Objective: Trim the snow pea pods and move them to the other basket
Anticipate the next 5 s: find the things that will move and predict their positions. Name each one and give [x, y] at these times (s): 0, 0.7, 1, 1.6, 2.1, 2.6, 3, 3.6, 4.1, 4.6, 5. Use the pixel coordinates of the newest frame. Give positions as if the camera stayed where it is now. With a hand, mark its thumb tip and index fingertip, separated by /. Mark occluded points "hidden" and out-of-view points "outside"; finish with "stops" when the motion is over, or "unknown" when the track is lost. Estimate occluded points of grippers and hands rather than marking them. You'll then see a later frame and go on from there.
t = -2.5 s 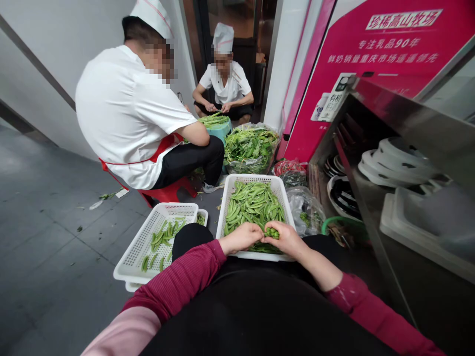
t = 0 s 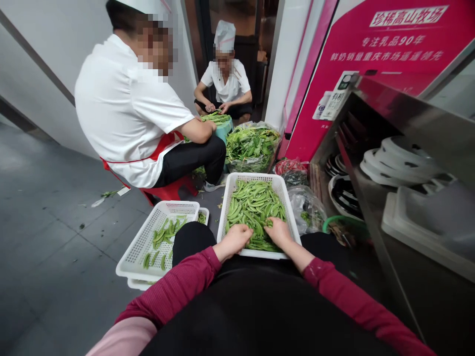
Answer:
bunch of green snow pea pods: [270, 224] [279, 232] [284, 232] [291, 231] [284, 237] [272, 233] [273, 233] [281, 235] [284, 234] [286, 237] [279, 243]
left hand: [254, 229]/[251, 238] [267, 233]/[267, 242] [261, 239]/[260, 244] [270, 240]/[273, 247] [263, 234]/[259, 244] [257, 227]/[247, 238] [256, 237]/[255, 243] [266, 232]/[265, 239] [261, 239]/[264, 243] [266, 242]/[267, 251] [264, 245]/[264, 252]
right hand: [267, 227]/[267, 222] [275, 234]/[271, 229] [275, 234]/[274, 229] [283, 227]/[283, 222] [274, 236]/[275, 231] [271, 232]/[271, 230] [273, 234]/[271, 231] [274, 239]/[270, 234] [274, 236]/[273, 228] [279, 234]/[279, 230] [269, 246]/[268, 242]

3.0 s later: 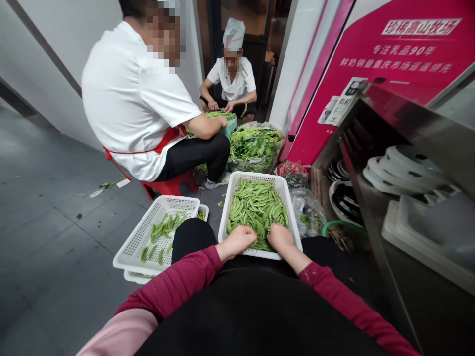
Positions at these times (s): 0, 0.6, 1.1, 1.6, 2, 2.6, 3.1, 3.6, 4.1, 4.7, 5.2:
bunch of green snow pea pods: [271, 233] [279, 235] [283, 235] [284, 237] [277, 244] [245, 207] [166, 228] [166, 228] hidden hidden hidden
bunch of green snow pea pods: hidden hidden hidden hidden hidden hidden hidden [266, 227] [273, 237] [278, 243] [277, 253]
left hand: [256, 236]/[256, 242] [267, 231]/[266, 238] [262, 238]/[264, 243] [268, 241]/[268, 250] [265, 244]/[264, 251] [246, 244]/[249, 249] [240, 239]/[238, 247] [256, 248]/[252, 253] [271, 239]/[271, 241] [252, 218]/[254, 220] [266, 249]/[262, 249]
right hand: [273, 234]/[270, 231] [274, 239]/[271, 233] [276, 235]/[275, 228] [281, 234]/[280, 230] [270, 246]/[269, 241] [225, 199]/[229, 197] [220, 197]/[222, 199] [263, 225]/[266, 229] [274, 229]/[278, 233] [277, 239]/[280, 241] [277, 254]/[274, 251]

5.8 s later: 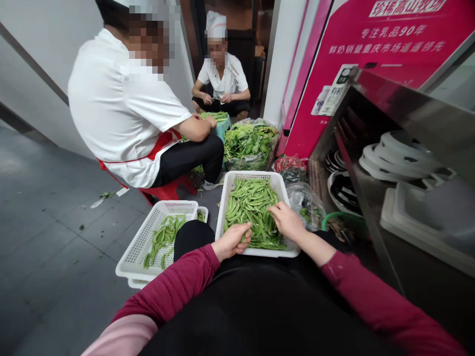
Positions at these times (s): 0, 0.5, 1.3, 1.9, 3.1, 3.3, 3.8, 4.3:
bunch of green snow pea pods: [275, 215] [272, 219] [269, 239] [284, 230] [270, 219] [273, 230] [270, 235] [280, 227]
left hand: [252, 222]/[249, 235] [259, 226]/[257, 235] [260, 239]/[257, 244] [265, 240]/[268, 247] [250, 237]/[257, 237] [251, 234]/[257, 233] [259, 230]/[263, 236] [262, 235]/[268, 239]
right hand: [272, 214]/[269, 215] [270, 218]/[267, 218] [272, 237]/[265, 236] [278, 229]/[273, 227] [266, 218]/[267, 219] [268, 227]/[266, 223] [267, 234]/[260, 231] [275, 225]/[270, 220]

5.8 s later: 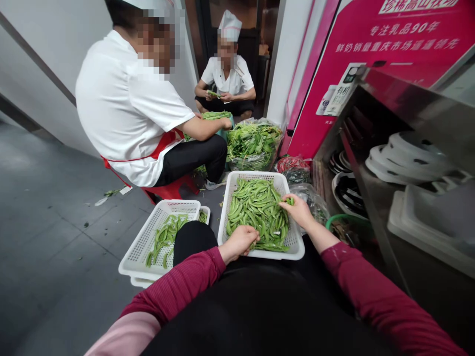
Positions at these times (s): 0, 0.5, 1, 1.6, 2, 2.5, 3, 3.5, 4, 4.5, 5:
bunch of green snow pea pods: [289, 202] [277, 220] [275, 236] [274, 251] [302, 222] [278, 223] [288, 216] [277, 228] [280, 241] [274, 252] [276, 215]
left hand: [260, 232]/[259, 240] [268, 233]/[271, 239] [251, 222]/[255, 226] [263, 257]/[259, 260] [262, 237]/[263, 243] [257, 244]/[265, 240] [259, 236]/[261, 238] [270, 237]/[271, 241] [253, 222]/[258, 221] [266, 252]/[264, 255] [258, 228]/[253, 238]
right hand: [279, 203]/[283, 202] [269, 215]/[274, 217] [268, 233]/[270, 232] [269, 260]/[269, 257] [304, 210]/[300, 212] [274, 221]/[279, 218] [280, 218]/[282, 218] [273, 220]/[276, 223] [275, 234]/[271, 235] [268, 259]/[269, 260] [279, 219]/[274, 218]

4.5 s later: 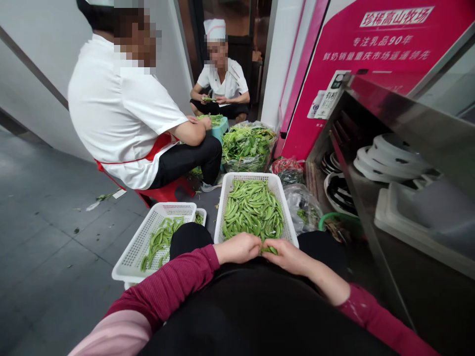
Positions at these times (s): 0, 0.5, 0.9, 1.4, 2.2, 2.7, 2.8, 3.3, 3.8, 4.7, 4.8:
bunch of green snow pea pods: [269, 249] [271, 214] [265, 229] [277, 228] [283, 230] [298, 227] [295, 215] [269, 220] [269, 223] [273, 231] [273, 232]
left hand: [261, 249]/[259, 253] [254, 227]/[248, 237] [258, 229]/[259, 235] [250, 233]/[253, 238] [258, 247]/[257, 253] [250, 235]/[253, 242] [248, 235]/[253, 240] [255, 236]/[252, 247] [261, 239]/[260, 246] [261, 232]/[262, 240] [260, 234]/[261, 241]
right hand: [263, 256]/[265, 257] [274, 218]/[269, 217] [267, 227]/[262, 227] [270, 227]/[268, 227] [279, 232]/[274, 221] [293, 215]/[293, 221] [284, 215]/[285, 215] [270, 224]/[267, 223] [272, 223]/[268, 224] [267, 233]/[264, 231] [265, 235]/[262, 233]

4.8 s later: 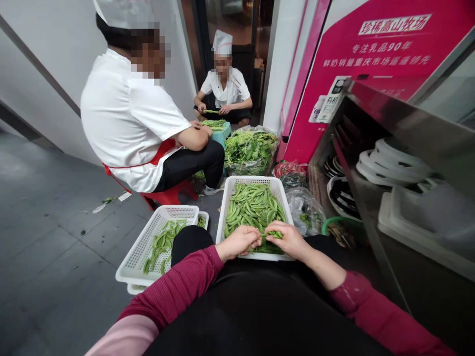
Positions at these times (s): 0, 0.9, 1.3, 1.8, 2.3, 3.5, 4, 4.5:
bunch of green snow pea pods: [275, 234] [270, 244] [278, 242] [272, 217] [277, 233] [278, 238] [270, 246] [262, 239]
left hand: [261, 237]/[262, 243] [261, 250]/[258, 256] [255, 229]/[257, 237] [252, 239]/[259, 238] [265, 229]/[265, 237] [262, 244]/[262, 250] [256, 231]/[259, 238] [258, 239]/[255, 246]
right hand: [267, 237]/[264, 236] [275, 241]/[270, 243] [270, 231]/[274, 237] [265, 216]/[270, 216] [273, 234]/[267, 233] [276, 234]/[268, 225] [261, 237]/[265, 242] [263, 242]/[264, 243]

